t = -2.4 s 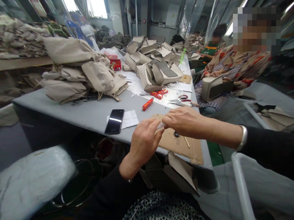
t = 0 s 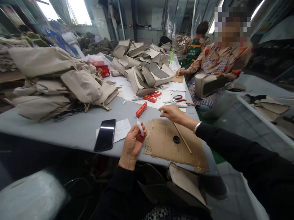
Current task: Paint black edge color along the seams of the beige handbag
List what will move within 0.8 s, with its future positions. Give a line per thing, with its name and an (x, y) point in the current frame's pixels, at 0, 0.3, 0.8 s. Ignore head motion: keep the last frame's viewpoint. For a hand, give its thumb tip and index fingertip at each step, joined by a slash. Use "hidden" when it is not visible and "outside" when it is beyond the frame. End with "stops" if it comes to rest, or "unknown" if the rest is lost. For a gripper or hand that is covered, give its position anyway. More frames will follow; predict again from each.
small white conical bottle cap: (161, 111) (152, 112) (152, 112)
right hand: (161, 115)/(160, 112) (162, 105)/(159, 102) (189, 102)/(185, 101)

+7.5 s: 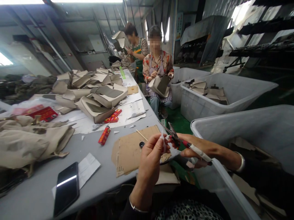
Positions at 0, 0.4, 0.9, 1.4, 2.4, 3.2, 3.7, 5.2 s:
small white glue bottle with red label: (163, 141) (161, 145) (164, 152) (168, 151) (177, 145) (175, 142) (174, 142) (173, 143)
red-handled scissors with cloth wrap: hidden (175, 143) (176, 148) (180, 148) (187, 145) (187, 142) (186, 141) (185, 129)
left hand: (163, 138)/(166, 137) (162, 145)/(165, 142) (167, 151)/(169, 149) (174, 149)/(176, 154) (183, 144)/(185, 150) (180, 139)/(181, 143) (179, 139)/(180, 143) (175, 140)/(175, 139)

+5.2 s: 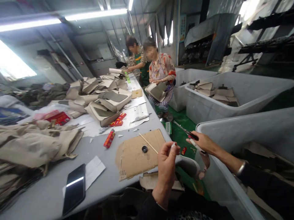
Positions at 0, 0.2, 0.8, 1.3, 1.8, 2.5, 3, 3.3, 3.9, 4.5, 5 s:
small white glue bottle with red label: (174, 149) (157, 148) (110, 165) (110, 165) (102, 166) (102, 168) (102, 167) (102, 168) (102, 168) (103, 167) (105, 165)
red-handled scissors with cloth wrap: (188, 134) (169, 124) (144, 121) (144, 121) (145, 123) (142, 124) stops
left hand: (175, 146)/(176, 145) (158, 146)/(160, 143) (109, 161)/(110, 159) (109, 161)/(110, 160) (105, 162)/(104, 162) (104, 164)/(103, 164) (103, 165)/(102, 165) (103, 165)/(102, 165) (103, 166)/(102, 165) (104, 165)/(103, 165) (107, 163)/(105, 162)
right hand: (186, 139)/(189, 139) (169, 130)/(171, 126) (147, 125)/(147, 119) (148, 126)/(147, 117) (152, 126)/(148, 118) (147, 124)/(146, 121) (140, 123)/(140, 125) (140, 123)/(141, 123) (140, 122)/(142, 122) (137, 124)/(133, 122) (154, 147)/(150, 147)

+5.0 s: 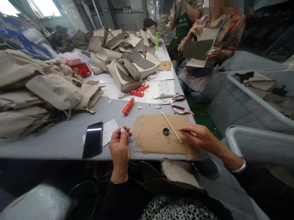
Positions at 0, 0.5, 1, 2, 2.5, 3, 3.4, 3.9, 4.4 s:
small white glue bottle with red label: (123, 131) (166, 127) (182, 125) (175, 128) (175, 127) (175, 127) (175, 127) (174, 127) (175, 125)
left hand: (126, 131)/(124, 128) (167, 123)/(165, 121) (141, 127)/(142, 126) (134, 134)/(137, 135) stops
right hand: (182, 133)/(177, 132) (169, 136)/(168, 124) (180, 125)/(179, 122) (175, 128)/(172, 126) (174, 127)/(172, 126) (174, 127)/(172, 127) (175, 126)/(172, 127) (174, 126)/(172, 126) (175, 125)/(175, 123)

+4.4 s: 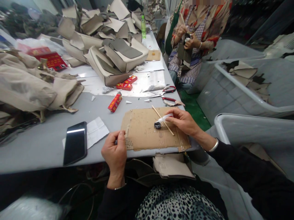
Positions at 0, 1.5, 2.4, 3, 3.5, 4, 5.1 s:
small white glue bottle with red label: (166, 118) (176, 109) (167, 111) (189, 114) (180, 122) (167, 120) (168, 119)
thin wooden stick: (163, 120) (163, 120) (163, 120) (165, 122) (166, 111) (147, 113) (148, 112)
left hand: (122, 133)/(124, 134) (122, 133)/(124, 134) (122, 132)/(124, 133) (156, 113)/(161, 113) (156, 111)/(156, 112) (140, 117)/(139, 120) (139, 117)/(138, 119)
right hand: (165, 118)/(166, 116) (177, 110)/(175, 106) (168, 113)/(165, 110) (188, 119)/(186, 114) (180, 125)/(177, 121) (171, 121)/(167, 118) (172, 123)/(170, 119)

